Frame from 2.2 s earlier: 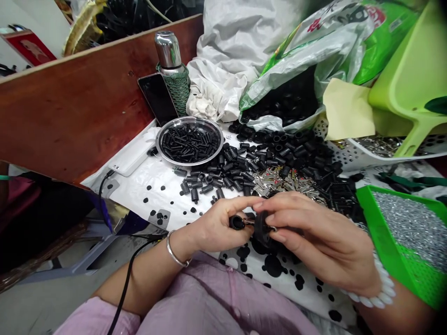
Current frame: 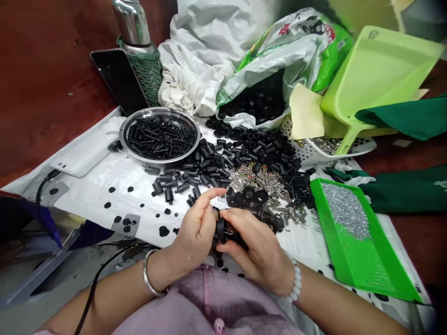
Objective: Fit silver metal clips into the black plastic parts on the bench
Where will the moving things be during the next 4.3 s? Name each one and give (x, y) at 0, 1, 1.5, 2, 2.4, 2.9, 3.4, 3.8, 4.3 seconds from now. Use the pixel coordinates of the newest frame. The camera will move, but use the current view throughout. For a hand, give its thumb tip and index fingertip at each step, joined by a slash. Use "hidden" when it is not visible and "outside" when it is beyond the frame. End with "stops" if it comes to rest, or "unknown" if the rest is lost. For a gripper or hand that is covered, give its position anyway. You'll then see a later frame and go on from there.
black plastic round cap: hidden hidden hidden hidden hidden (241, 176) (218, 193) (220, 200) (218, 204)
silver metal clip: hidden hidden hidden hidden hidden hidden hidden (233, 199) (225, 208)
left hand: (214, 204)/(224, 191) (231, 154)/(231, 148) (246, 137)/(245, 135) (236, 137)/(235, 136) (241, 133)/(237, 130) (241, 174)/(233, 175) (215, 190)/(220, 185) (217, 198)/(226, 188) (221, 214)/(223, 196)
right hand: (222, 244)/(221, 213) (278, 165)/(273, 158) (307, 182)/(300, 173) (302, 187)/(294, 179) (314, 194)/(306, 185) (275, 182)/(273, 185) (294, 182)/(285, 180) (247, 204)/(234, 202) (235, 208)/(226, 212)

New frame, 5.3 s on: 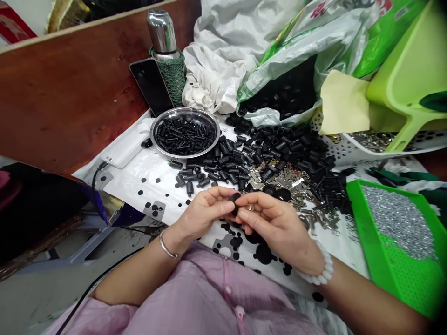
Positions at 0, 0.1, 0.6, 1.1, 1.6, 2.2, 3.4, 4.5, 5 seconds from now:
black plastic round cap: (236, 204) (235, 203) (241, 212) (243, 213) (240, 211) (237, 211) (224, 217) hidden hidden
silver metal clip: (249, 207) (247, 209) (244, 210) (241, 210) (238, 211) (241, 209) hidden hidden hidden
left hand: (235, 205)/(238, 194) (233, 203)/(237, 194) (243, 213)/(244, 204) (244, 213)/(243, 205) (236, 222)/(246, 201) (232, 209)/(244, 199) (222, 212)/(232, 215) (182, 186)/(181, 178) (182, 188)/(196, 184)
right hand: (240, 211)/(236, 206) (247, 212)/(236, 205) (251, 217)/(242, 212) (251, 218)/(244, 213) (249, 214)/(242, 210) (238, 221)/(233, 197) (233, 222)/(225, 213) unknown

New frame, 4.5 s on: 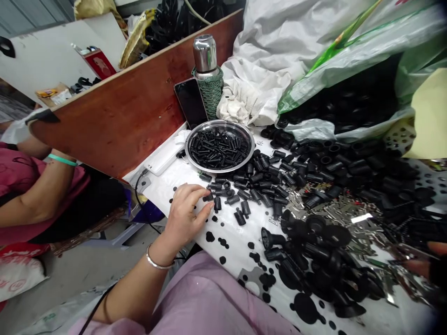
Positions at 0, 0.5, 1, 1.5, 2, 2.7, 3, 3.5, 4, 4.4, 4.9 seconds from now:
black plastic round cap: hidden hidden (324, 273) (262, 263) (259, 267) (290, 281) (293, 282) (292, 266) (270, 219) hidden hidden
silver metal clip: hidden hidden (335, 269) (273, 271) hidden hidden hidden hidden hidden hidden hidden
black plastic tube: (208, 197) (211, 195) (242, 226) (249, 253) (247, 261) (278, 278) (279, 273) (279, 260) (261, 219) hidden hidden
left hand: (211, 203)/(210, 193) (210, 204)/(225, 201) (234, 229)/(247, 219) (246, 260)/(263, 251) (246, 263)/(260, 268) (261, 278)/(288, 275) (275, 276)/(294, 274) (264, 259)/(291, 250) (258, 223)/(273, 211) (271, 242)/(286, 225) (258, 226)/(267, 206)

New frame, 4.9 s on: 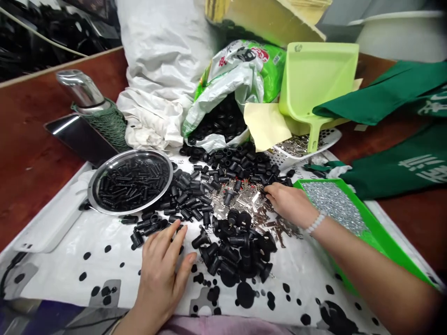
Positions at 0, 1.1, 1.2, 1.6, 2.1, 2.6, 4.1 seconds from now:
black plastic round cap: hidden hidden hidden (210, 156) (175, 225) (181, 258) (180, 248)
left hand: (188, 250)/(188, 228) (182, 249)/(191, 240) (179, 249)/(188, 239) (177, 249)/(186, 239) (167, 245)/(168, 220) (179, 259)/(189, 244) (179, 250)/(186, 234)
right hand: (268, 195)/(265, 195) (210, 159)/(211, 152) (200, 159)/(202, 152) (207, 158)/(208, 153) (175, 223)/(179, 212) (219, 211)/(217, 210) (243, 194)/(240, 193)

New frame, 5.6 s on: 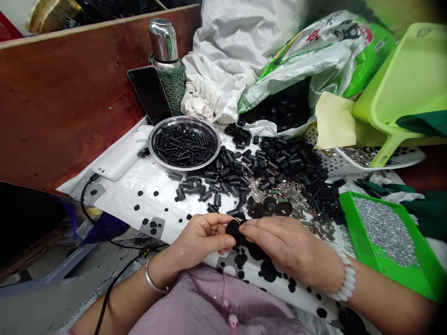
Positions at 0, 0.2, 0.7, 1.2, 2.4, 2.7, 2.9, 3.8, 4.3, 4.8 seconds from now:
black plastic round cap: (234, 231) (236, 233) (239, 239) (241, 239) (255, 227) (264, 227) (265, 228) (236, 238) (237, 236) (231, 238)
silver metal clip: (240, 226) (241, 226) (245, 236) (247, 240) (260, 226) (271, 226) (272, 226) hidden hidden hidden
black plastic tube: hidden hidden hidden hidden (214, 212) (211, 209) (214, 210) (228, 236) (225, 232) (222, 234)
left hand: (237, 240)/(239, 224) (240, 248)/(241, 230) (241, 251)/(247, 235) (231, 237)/(244, 226) (215, 221)/(219, 209) (222, 208)/(205, 213) (222, 213)/(210, 214) (225, 240)/(236, 230) (226, 236)/(235, 226) (226, 239)/(233, 234)
right hand: (262, 242)/(240, 233) (250, 244)/(238, 238) (248, 238)/(246, 244) (238, 255)/(237, 225) (263, 232)/(260, 226) (274, 230)/(271, 226) (274, 232)/(271, 226) (244, 243)/(237, 237) (246, 249)/(235, 220) (248, 246)/(227, 228)

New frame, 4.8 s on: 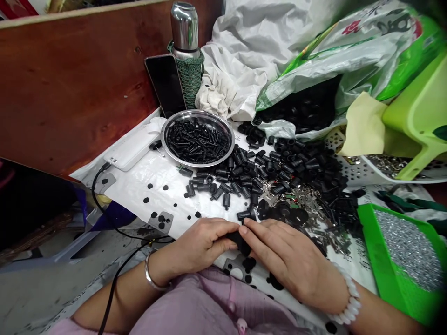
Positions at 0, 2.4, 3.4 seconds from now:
black plastic round cap: (244, 242) (259, 234) hidden
black plastic tube: (234, 237) (248, 232) hidden
left hand: (238, 242)/(244, 238) (249, 241)/(255, 231) (257, 209)/(267, 196)
right hand: (263, 253)/(240, 231) (267, 238)/(262, 219) (362, 220)/(349, 215)

